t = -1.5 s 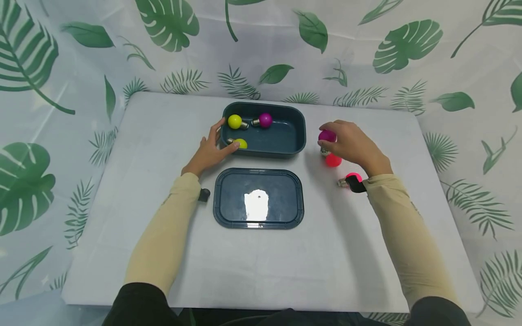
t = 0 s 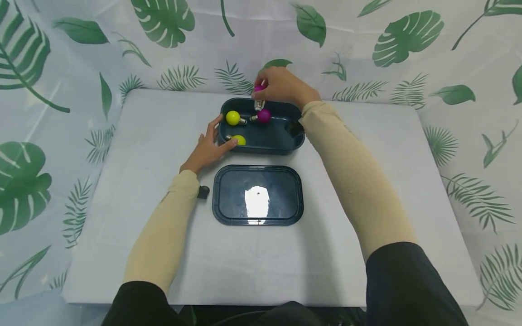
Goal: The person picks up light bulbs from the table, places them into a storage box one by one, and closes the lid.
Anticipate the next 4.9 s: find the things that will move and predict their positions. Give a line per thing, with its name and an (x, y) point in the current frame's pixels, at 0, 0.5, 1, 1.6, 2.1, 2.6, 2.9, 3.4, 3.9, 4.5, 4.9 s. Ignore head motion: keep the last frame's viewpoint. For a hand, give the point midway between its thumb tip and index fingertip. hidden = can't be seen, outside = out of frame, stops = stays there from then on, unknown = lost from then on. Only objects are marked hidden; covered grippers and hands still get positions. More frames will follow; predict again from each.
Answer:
purple light bulb: (259, 94) (262, 111) (267, 130) (265, 136) stops
pink light bulb: (349, 176) (349, 176) (349, 176) (349, 176) (349, 176) (349, 176) (349, 176) (349, 176) (349, 176) (349, 176) (359, 180)
right hand: (263, 94) (268, 114) (270, 124) (267, 132) (267, 133) (270, 128) (272, 123) (295, 122) (338, 140) (357, 170) (358, 179)

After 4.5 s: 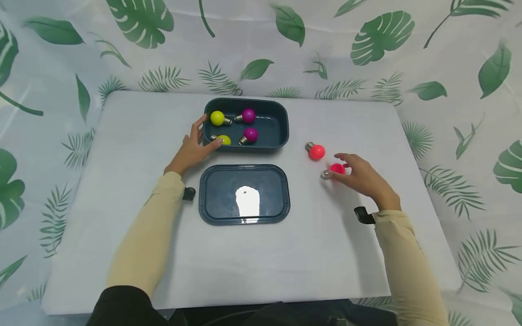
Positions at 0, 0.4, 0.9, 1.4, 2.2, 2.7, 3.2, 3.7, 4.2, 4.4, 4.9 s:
pink light bulb: (335, 171) (337, 175) (338, 175) (339, 174) (337, 168) (327, 150) (312, 135) (297, 122) (280, 109) (275, 107) (261, 103)
right hand: (340, 166) (341, 175) (343, 176) (343, 175) (340, 168) (331, 150) (317, 137) (302, 123) (285, 112) (280, 108) (268, 104)

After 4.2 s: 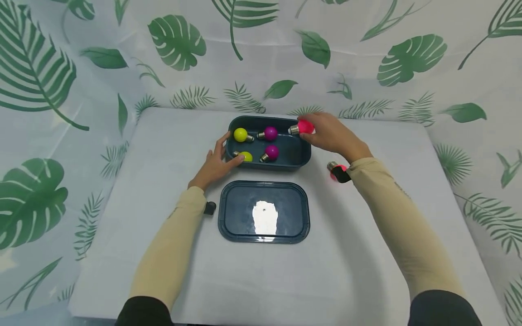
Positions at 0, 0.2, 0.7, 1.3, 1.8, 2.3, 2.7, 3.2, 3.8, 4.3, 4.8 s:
pink light bulb: (303, 127) (299, 124) (284, 120) (286, 124) (285, 130) (283, 137) (282, 137) (284, 137) (288, 135) stops
right hand: (308, 129) (303, 126) (291, 121) (294, 126) (296, 133) (297, 138) (297, 139) (296, 136) (294, 133) (306, 134) (333, 143)

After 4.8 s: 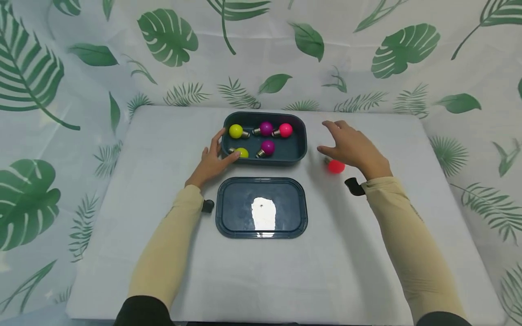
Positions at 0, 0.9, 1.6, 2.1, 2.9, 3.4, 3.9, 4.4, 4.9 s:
coral-red light bulb: (335, 166) (335, 166) (335, 166) (332, 164) (333, 162) (332, 149) (333, 125) (322, 107) (305, 98)
right hand: (329, 137) (339, 161) (339, 164) (339, 165) (340, 163) (339, 151) (339, 127) (329, 108) (312, 100)

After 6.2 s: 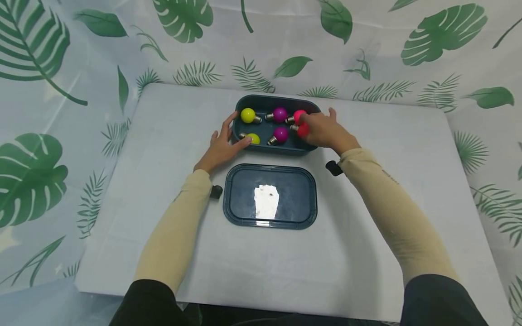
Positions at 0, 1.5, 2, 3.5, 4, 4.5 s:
coral-red light bulb: (303, 130) (298, 136) (299, 141) stops
left hand: (252, 126) (252, 125) (252, 125) (241, 158) (242, 195) (241, 199)
right hand: (310, 129) (301, 131) (308, 126) (328, 192) (321, 204) (316, 206)

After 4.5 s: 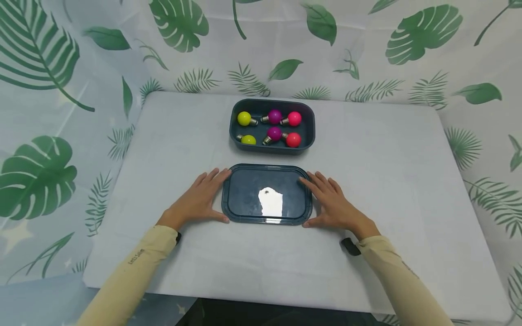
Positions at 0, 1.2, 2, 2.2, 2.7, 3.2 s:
dark blue box lid: (267, 194) (267, 180) (270, 103) (272, 90) (274, 103) (274, 118)
left hand: (238, 196) (230, 173) (231, 105) (235, 93) (242, 106) (245, 122)
right hand: (310, 202) (320, 183) (325, 117) (326, 102) (322, 116) (323, 130)

